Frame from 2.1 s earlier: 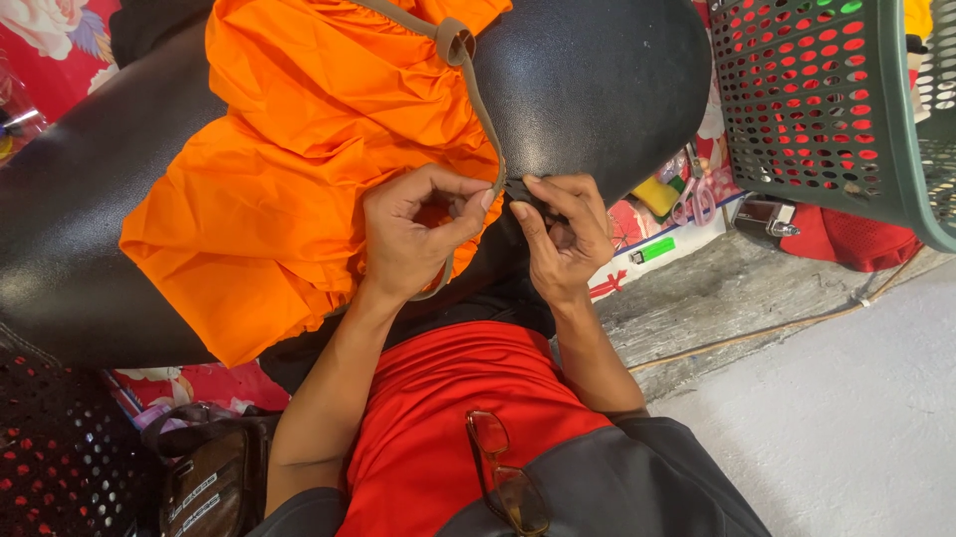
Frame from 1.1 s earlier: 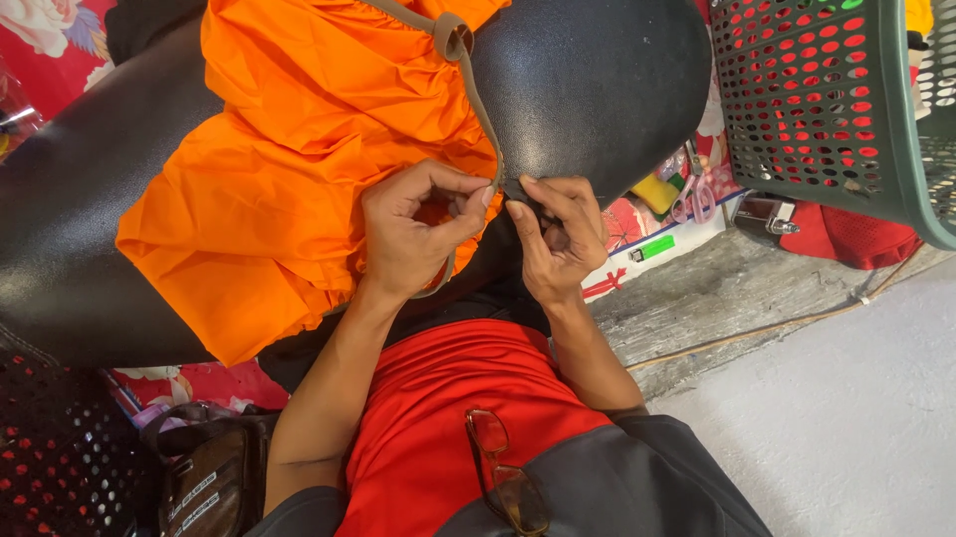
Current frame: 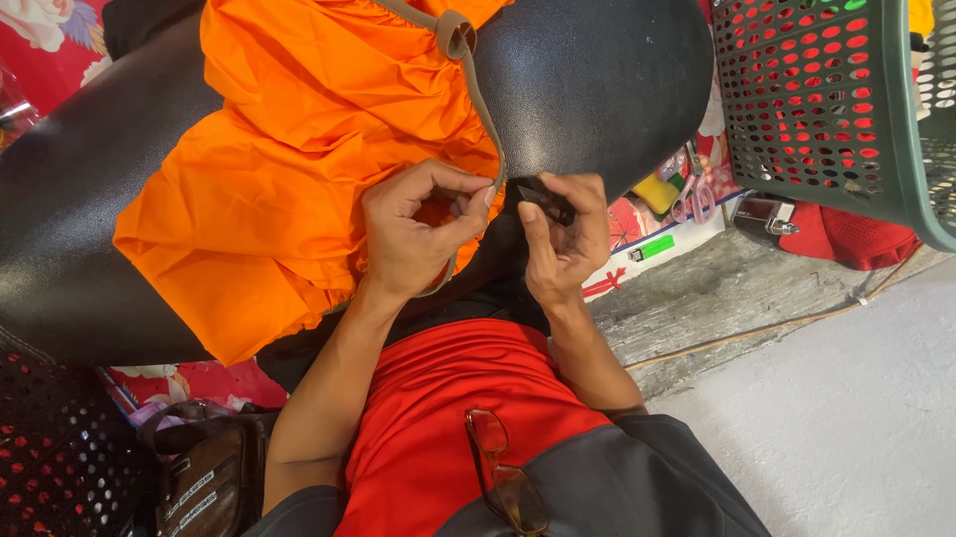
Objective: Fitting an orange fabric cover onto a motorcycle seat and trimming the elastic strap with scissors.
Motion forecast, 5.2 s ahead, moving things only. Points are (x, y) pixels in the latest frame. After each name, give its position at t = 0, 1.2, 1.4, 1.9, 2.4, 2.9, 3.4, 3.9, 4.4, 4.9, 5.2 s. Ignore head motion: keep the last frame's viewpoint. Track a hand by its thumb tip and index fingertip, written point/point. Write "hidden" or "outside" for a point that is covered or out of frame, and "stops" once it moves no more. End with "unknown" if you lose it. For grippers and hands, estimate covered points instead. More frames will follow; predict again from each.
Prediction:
orange fabric seat cover with brown trim: (314, 142) (310, 142) (312, 141) (315, 141) (311, 143) (311, 143) (316, 139) (345, 130) (348, 145) (338, 149) (339, 141)
small black thread snips: (544, 198) (557, 189) (559, 191) (543, 205) (550, 197) (584, 188) (721, 244) (544, 209) (521, 261) (540, 217) (544, 215)
left hand: (490, 196)/(487, 187) (488, 183)/(486, 180) (490, 185)/(487, 179) (491, 187)/(491, 180) (493, 186)/(491, 183) (492, 186)/(489, 181) (493, 188)/(491, 179) (482, 192)/(483, 183) (470, 194)/(466, 182) (457, 161)/(452, 166) (458, 153)/(451, 156)
right hand: (524, 199)/(542, 179) (521, 180)/(522, 180) (520, 179)/(521, 179) (505, 179)/(511, 174) (513, 177)/(516, 173) (544, 175)/(548, 173) (658, 280)/(679, 249) (510, 214)/(524, 179) (477, 230)/(486, 221) (511, 195)/(513, 181) (507, 215)/(533, 165)

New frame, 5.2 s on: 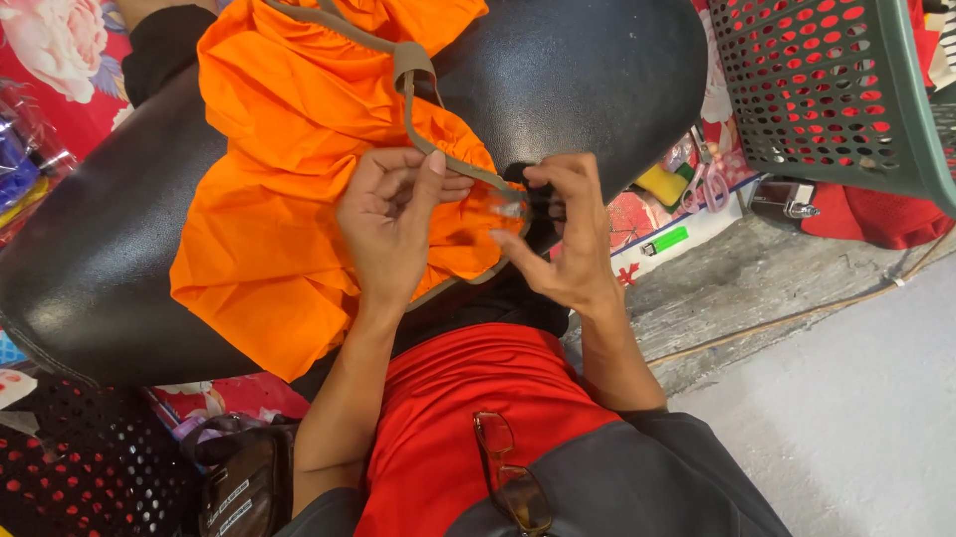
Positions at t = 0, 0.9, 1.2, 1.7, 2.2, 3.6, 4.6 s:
orange fabric seat cover with brown trim: (326, 157) (333, 152) (339, 157) (335, 161) (327, 156) (296, 176) (295, 184)
small black thread snips: (532, 212) (548, 209) (534, 214) (526, 211) (530, 206) (512, 199) (501, 184)
left hand: (441, 158)/(436, 162) (444, 167)/(435, 163) (447, 185)/(456, 174) (475, 201)/(481, 181) (467, 183)/(474, 169) (465, 170)/(460, 167) (457, 166)/(452, 169)
right hand: (495, 215)/(516, 163) (508, 198)/(522, 164) (497, 196)/(501, 176) (496, 207)/(498, 180) (494, 209)/(493, 178) (503, 202)/(499, 178) (494, 190)/(490, 168)

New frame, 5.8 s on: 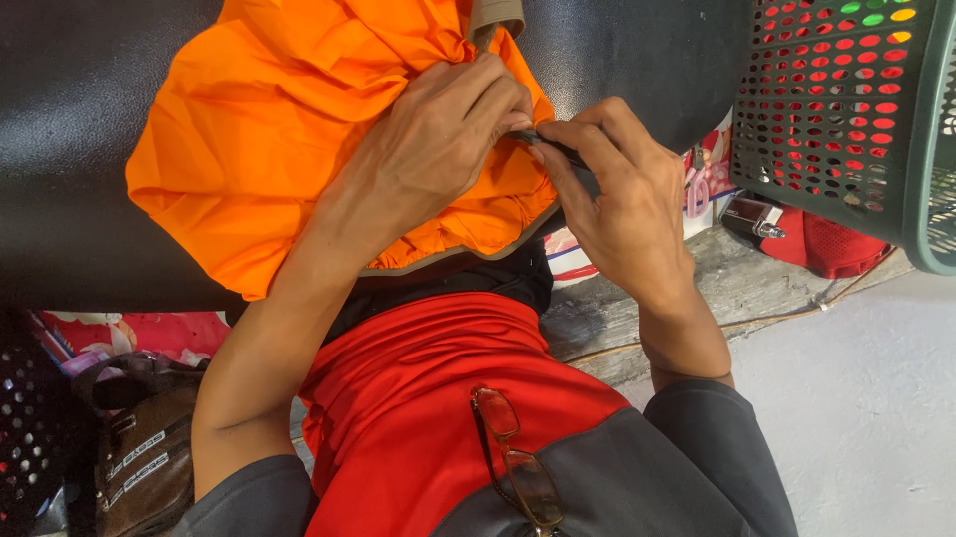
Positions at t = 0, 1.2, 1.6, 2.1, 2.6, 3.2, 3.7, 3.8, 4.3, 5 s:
small black thread snips: (553, 148) (570, 159) (561, 161) (549, 163) stops

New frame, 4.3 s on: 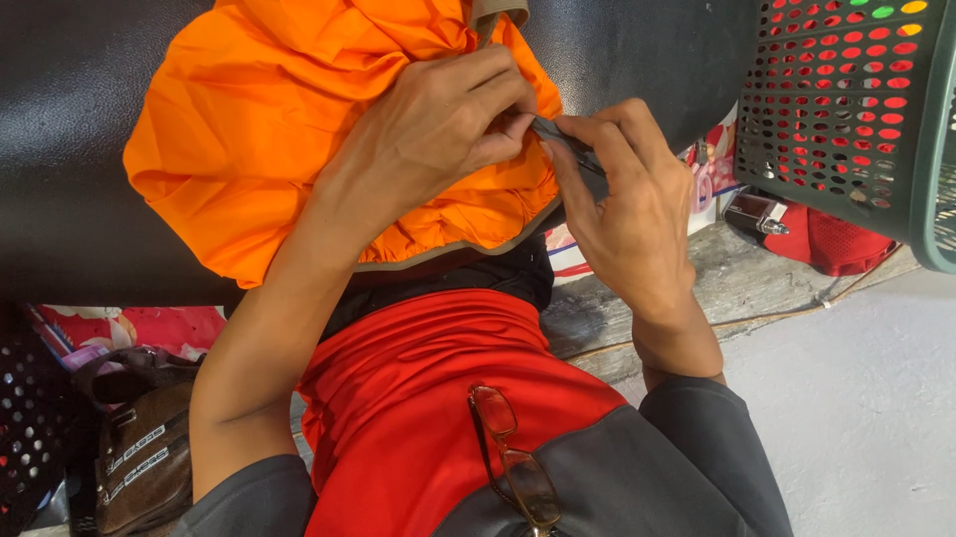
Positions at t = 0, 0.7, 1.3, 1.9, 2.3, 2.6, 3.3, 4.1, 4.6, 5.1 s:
orange fabric seat cover with brown trim: (329, 85) (330, 83) (330, 86) (329, 86) (329, 86) (329, 84) (322, 89) (377, 40) (380, 47) (351, 73)
small black thread snips: (571, 143) (572, 139) (568, 140) (565, 136) (566, 135) (567, 134) (666, 149) (629, 181) (602, 209) (602, 209)
pink-handled scissors: (702, 172) (702, 172) (702, 172) (702, 172) (702, 172) (702, 172) (702, 172) (702, 172) (707, 175) (710, 190)
left hand: (521, 117)/(520, 108) (515, 116)/(515, 107) (516, 112)/(517, 106) (517, 107)/(520, 103) (519, 113)/(520, 106) (518, 113)/(520, 106) (506, 116)/(503, 103) (523, 107)/(531, 90) (516, 112)/(521, 94) (514, 126)/(519, 101)
right hand: (551, 142)/(562, 121) (553, 134)/(561, 116) (554, 135)/(560, 118) (547, 129)/(557, 117) (545, 128)/(555, 112) (547, 128)/(556, 113) (621, 141)/(637, 110) (624, 182)/(627, 166) (693, 206)/(703, 209) (698, 218)/(710, 217)

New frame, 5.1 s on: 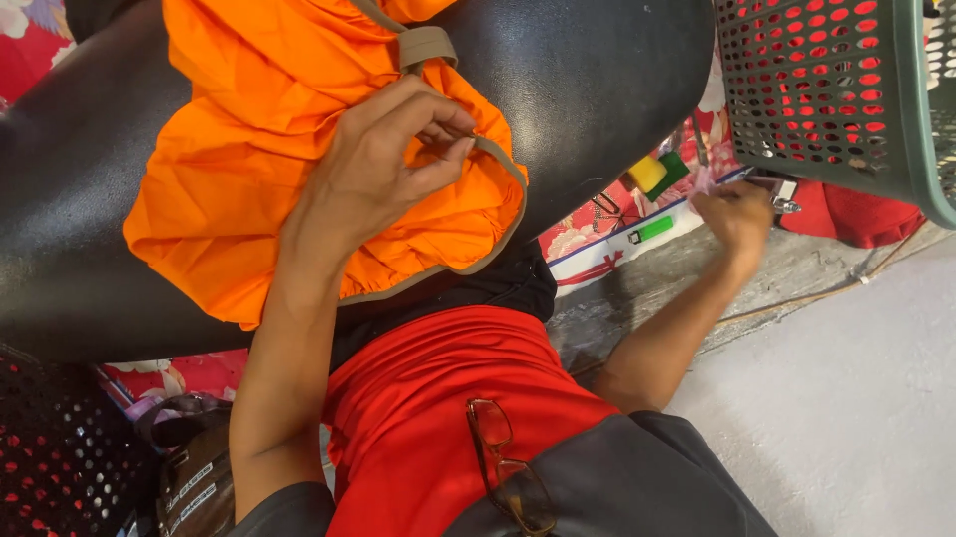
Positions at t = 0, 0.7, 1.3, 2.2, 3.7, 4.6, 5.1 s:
orange fabric seat cover with brown trim: (306, 127) (298, 128) (293, 126) (300, 127) (291, 126) (287, 126) (298, 145)
pink-handled scissors: (704, 170) (646, 183) (608, 154) (600, 147) (573, 140) (623, 154) (699, 146)
left hand: (469, 149)/(467, 126) (464, 147)/(462, 133) (460, 128)/(455, 127) (458, 126)/(456, 123) (459, 127)/(450, 127) (452, 109)/(446, 104) (504, 280)/(494, 281)
right hand: (696, 200)/(710, 197) (699, 253)/(704, 204) (679, 224)/(696, 158) (672, 210)/(688, 154) (653, 200)/(656, 142) (712, 217)/(716, 154) (778, 237)/(793, 162)

